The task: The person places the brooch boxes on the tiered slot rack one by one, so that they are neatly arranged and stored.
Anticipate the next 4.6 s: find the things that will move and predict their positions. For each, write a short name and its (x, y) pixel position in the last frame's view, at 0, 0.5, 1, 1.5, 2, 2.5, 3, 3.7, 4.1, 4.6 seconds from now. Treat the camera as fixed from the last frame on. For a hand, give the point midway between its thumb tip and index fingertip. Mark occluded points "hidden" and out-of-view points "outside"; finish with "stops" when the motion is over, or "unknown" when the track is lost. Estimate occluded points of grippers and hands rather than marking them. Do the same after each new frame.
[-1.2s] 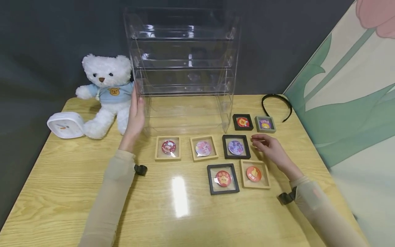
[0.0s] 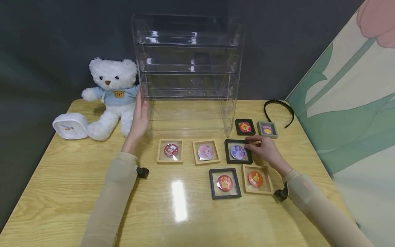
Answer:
black brooch box with purple badge: (238, 152) (239, 150) (241, 151) (242, 149) (245, 142) (243, 132) (236, 107) (215, 76) (210, 68) (200, 58)
right hand: (250, 143) (253, 142) (253, 139) (255, 138) (258, 131) (258, 120) (253, 92) (234, 60) (230, 51) (219, 41)

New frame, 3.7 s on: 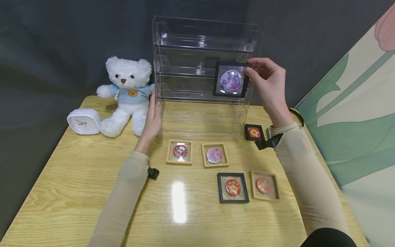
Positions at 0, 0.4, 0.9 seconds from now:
black brooch box with purple badge: (231, 80) (227, 72) (217, 61)
right hand: (251, 65) (247, 56) (237, 45)

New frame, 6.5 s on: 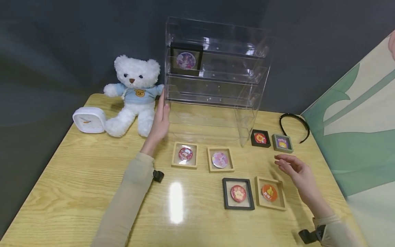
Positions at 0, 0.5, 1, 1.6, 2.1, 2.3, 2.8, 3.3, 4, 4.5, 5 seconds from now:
wooden brooch box with orange badge: (270, 193) (270, 193) (270, 193) (272, 189) (273, 186) (273, 186) (275, 183) (278, 175) (286, 162) (284, 151) (283, 142)
right hand: (282, 160) (282, 177) (282, 181) (284, 183) (286, 180) (287, 179) (290, 177) (296, 169) (304, 158) (304, 147) (305, 139)

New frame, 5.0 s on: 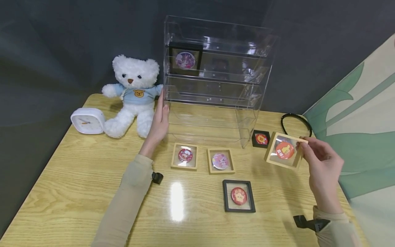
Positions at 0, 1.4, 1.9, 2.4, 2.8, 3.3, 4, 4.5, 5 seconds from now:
wooden brooch box with orange badge: (285, 151) (271, 111) (261, 97) (256, 89) (250, 80) (248, 74) (241, 61) (236, 55) (229, 56)
right hand: (307, 141) (295, 99) (286, 84) (281, 75) (275, 66) (272, 60) (265, 45) (260, 41) (251, 42)

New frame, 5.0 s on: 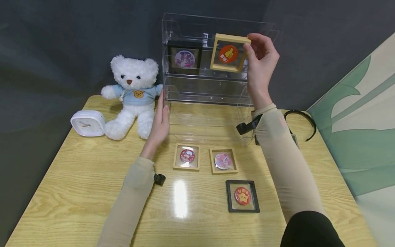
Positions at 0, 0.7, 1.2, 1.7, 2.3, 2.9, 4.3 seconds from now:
wooden brooch box with orange badge: (229, 54) (223, 58) (221, 61) stops
right hand: (251, 38) (243, 42) (240, 47) (239, 47) (255, 46) (284, 97) (257, 185)

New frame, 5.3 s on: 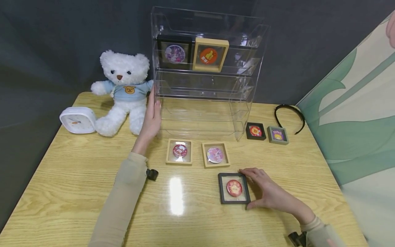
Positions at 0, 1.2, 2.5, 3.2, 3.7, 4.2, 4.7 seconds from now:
black brooch box with red star badge: (234, 188) (237, 181) (250, 157) (261, 85) (260, 47) (255, 36) (247, 43)
right hand: (246, 189) (250, 182) (267, 144) (287, 72) (289, 32) (282, 21) (270, 30)

